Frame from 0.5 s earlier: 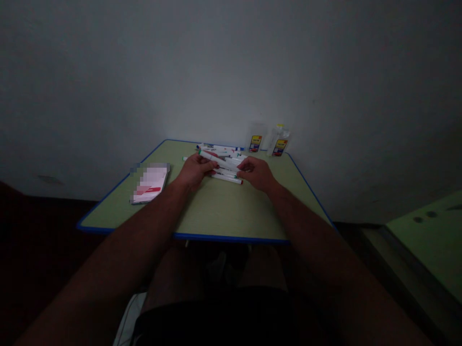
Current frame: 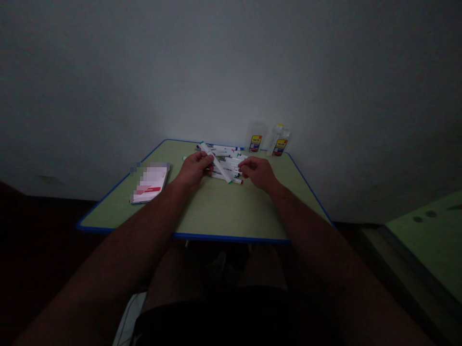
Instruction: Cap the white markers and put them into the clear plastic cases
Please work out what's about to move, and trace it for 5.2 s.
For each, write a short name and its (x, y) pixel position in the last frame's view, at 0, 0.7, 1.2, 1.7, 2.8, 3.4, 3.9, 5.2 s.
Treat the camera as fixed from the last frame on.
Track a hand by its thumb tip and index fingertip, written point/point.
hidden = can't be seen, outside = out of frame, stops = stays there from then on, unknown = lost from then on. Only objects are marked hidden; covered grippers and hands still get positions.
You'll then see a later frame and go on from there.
white marker with green ends: (216, 162) (215, 171) (222, 175) (235, 163) (236, 159) (239, 154) (288, 130) (282, 137)
left hand: (216, 156)/(212, 160) (225, 162)/(221, 168) (226, 175)/(228, 171) (223, 172)/(226, 168) (217, 167)/(218, 163) (218, 167)/(219, 162) (215, 168)/(217, 165) (215, 167)/(216, 165)
right hand: (240, 167)/(239, 168) (239, 166)/(239, 165) (236, 165)/(238, 161) (245, 157)/(249, 157) (252, 151)/(255, 152) (257, 144)/(260, 145) (312, 126)/(315, 126) (290, 125)/(290, 122)

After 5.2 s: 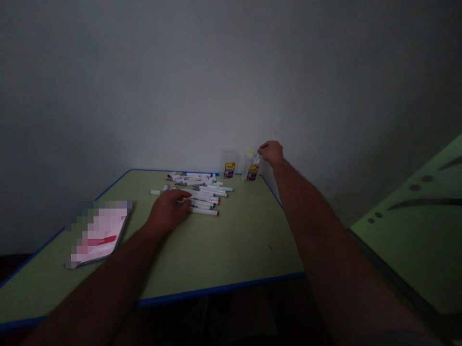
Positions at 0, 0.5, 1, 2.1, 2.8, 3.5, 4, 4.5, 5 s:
left hand: (189, 200)/(191, 196) (190, 200)/(192, 197) (190, 200)/(191, 197) (189, 200)/(191, 197) (186, 199)/(188, 196) (154, 193)/(159, 186) (154, 191)/(153, 185) stops

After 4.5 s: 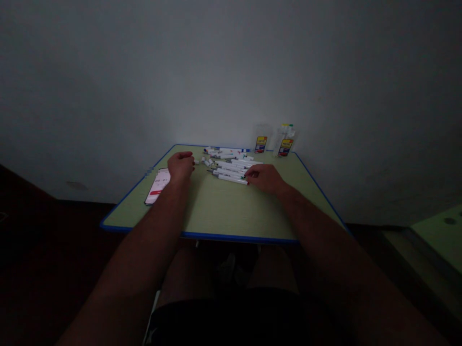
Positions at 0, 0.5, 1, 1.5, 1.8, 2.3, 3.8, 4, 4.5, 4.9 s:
white marker with red ends: (232, 179) (232, 179) (234, 179) (235, 179) (235, 180) (236, 182) (259, 165) (260, 166) (261, 164) (262, 162)
left hand: (193, 160)/(192, 154) (194, 160)/(193, 154) (195, 160)/(193, 155) (196, 160)/(194, 155) (196, 160)/(195, 155) (197, 160)/(196, 156) (220, 159)/(222, 157) (230, 154)/(232, 153) (241, 154)/(242, 153) (243, 156)/(242, 153)
right hand: (248, 179)/(245, 176) (248, 183)/(243, 179) (252, 183)/(246, 181) (249, 183)/(245, 180) (248, 183)/(246, 179) (244, 187)/(243, 184) (261, 171)/(257, 167) stops

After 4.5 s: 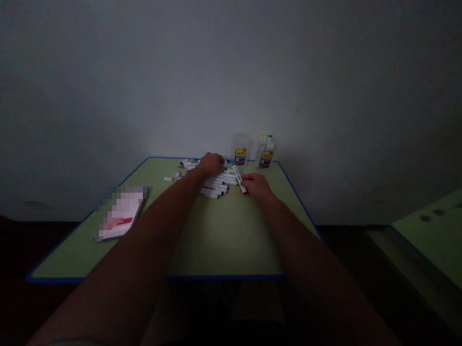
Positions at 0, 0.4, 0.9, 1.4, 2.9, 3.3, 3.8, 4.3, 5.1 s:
marker cap with bright pink end: hidden hidden hidden (207, 172) (203, 182) (201, 181) (201, 181) (201, 181) (183, 169)
left hand: (222, 166)/(224, 164) (224, 168)/(225, 164) (223, 165)/(224, 161) (208, 176)/(206, 174) (205, 188)/(207, 181) (204, 187)/(207, 180) (205, 187)/(207, 180) (202, 187)/(206, 180) (190, 175)/(193, 170)
right hand: (242, 184)/(239, 180) (242, 184)/(239, 180) (242, 183)/(239, 180) (238, 182)/(238, 176) (229, 184)/(238, 177) stops

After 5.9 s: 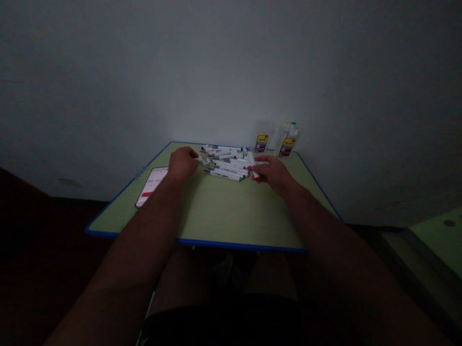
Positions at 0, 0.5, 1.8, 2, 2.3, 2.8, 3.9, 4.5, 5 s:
marker cap with bright pink end: (200, 160) hidden (199, 170) stops
marker cap with pale pink end: hidden hidden hidden hidden hidden hidden (236, 180) (234, 178) (229, 172)
left hand: (196, 162)/(197, 159) (197, 171)/(199, 168) (193, 147)/(196, 147) (200, 150)/(205, 150) (204, 154)/(213, 151) (202, 155)/(207, 153) (232, 183)/(239, 181) (235, 176)/(235, 173) (231, 172)/(232, 168)

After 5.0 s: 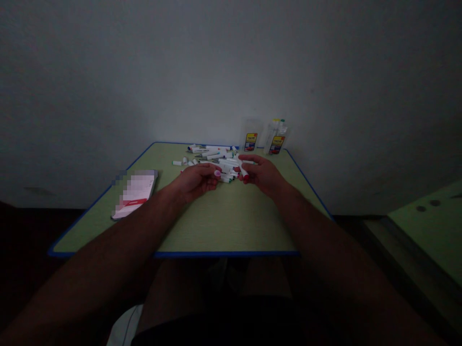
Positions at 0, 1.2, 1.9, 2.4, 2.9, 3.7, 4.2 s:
marker cap with pale pink end: (218, 174) (187, 164) hidden hidden hidden hidden hidden
marker cap with red end: hidden hidden hidden hidden (188, 149) (216, 166) (221, 170)
left hand: (220, 174)/(221, 170) (185, 164)/(184, 164) (176, 150)/(175, 149) (185, 161)/(187, 157) (187, 153)/(188, 149) (217, 172)/(218, 166) (221, 177)/(224, 169)

